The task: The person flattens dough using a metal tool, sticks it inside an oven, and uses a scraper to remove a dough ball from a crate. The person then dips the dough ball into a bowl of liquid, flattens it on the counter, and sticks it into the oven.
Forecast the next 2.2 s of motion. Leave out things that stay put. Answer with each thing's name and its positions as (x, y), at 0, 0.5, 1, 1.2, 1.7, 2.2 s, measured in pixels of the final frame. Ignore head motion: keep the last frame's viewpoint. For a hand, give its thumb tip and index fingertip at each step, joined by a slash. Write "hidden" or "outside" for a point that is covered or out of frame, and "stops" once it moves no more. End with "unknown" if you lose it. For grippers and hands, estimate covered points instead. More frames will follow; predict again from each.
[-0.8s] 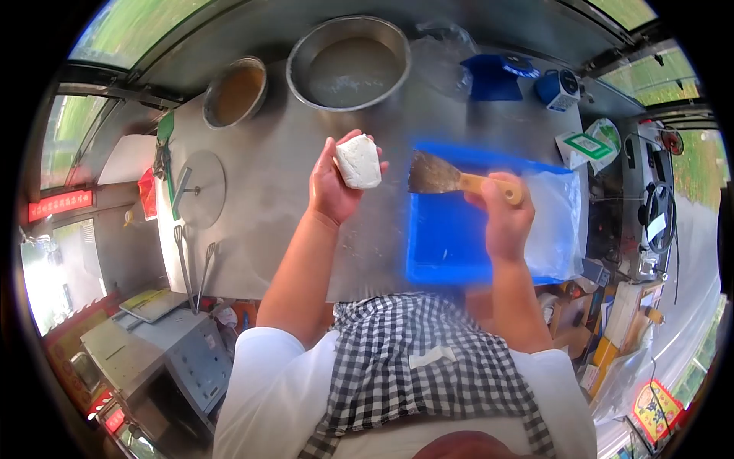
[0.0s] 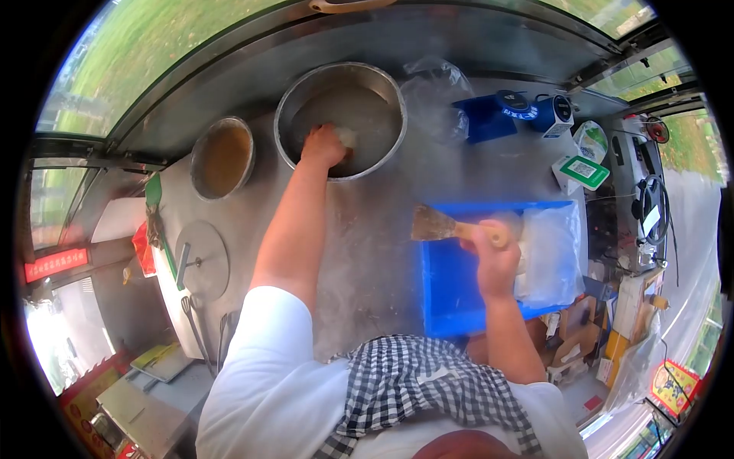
white dough ball: (344, 140) (357, 155) (282, 227) (290, 275) (292, 290) (285, 293)
wooden-handled metal scraper: (455, 228) (444, 226) (420, 251) (389, 270) (344, 293) (337, 277)
left hand: (352, 154)/(329, 128) (366, 158)/(352, 138) (279, 218)/(277, 207) (294, 266)/(279, 252) (294, 278)/(275, 258) (300, 295)/(277, 273)
right hand: (477, 229)/(478, 224) (466, 226)/(468, 220) (446, 250)/(449, 241) (414, 267)/(419, 257) (363, 288)/(368, 278) (348, 292)/(340, 282)

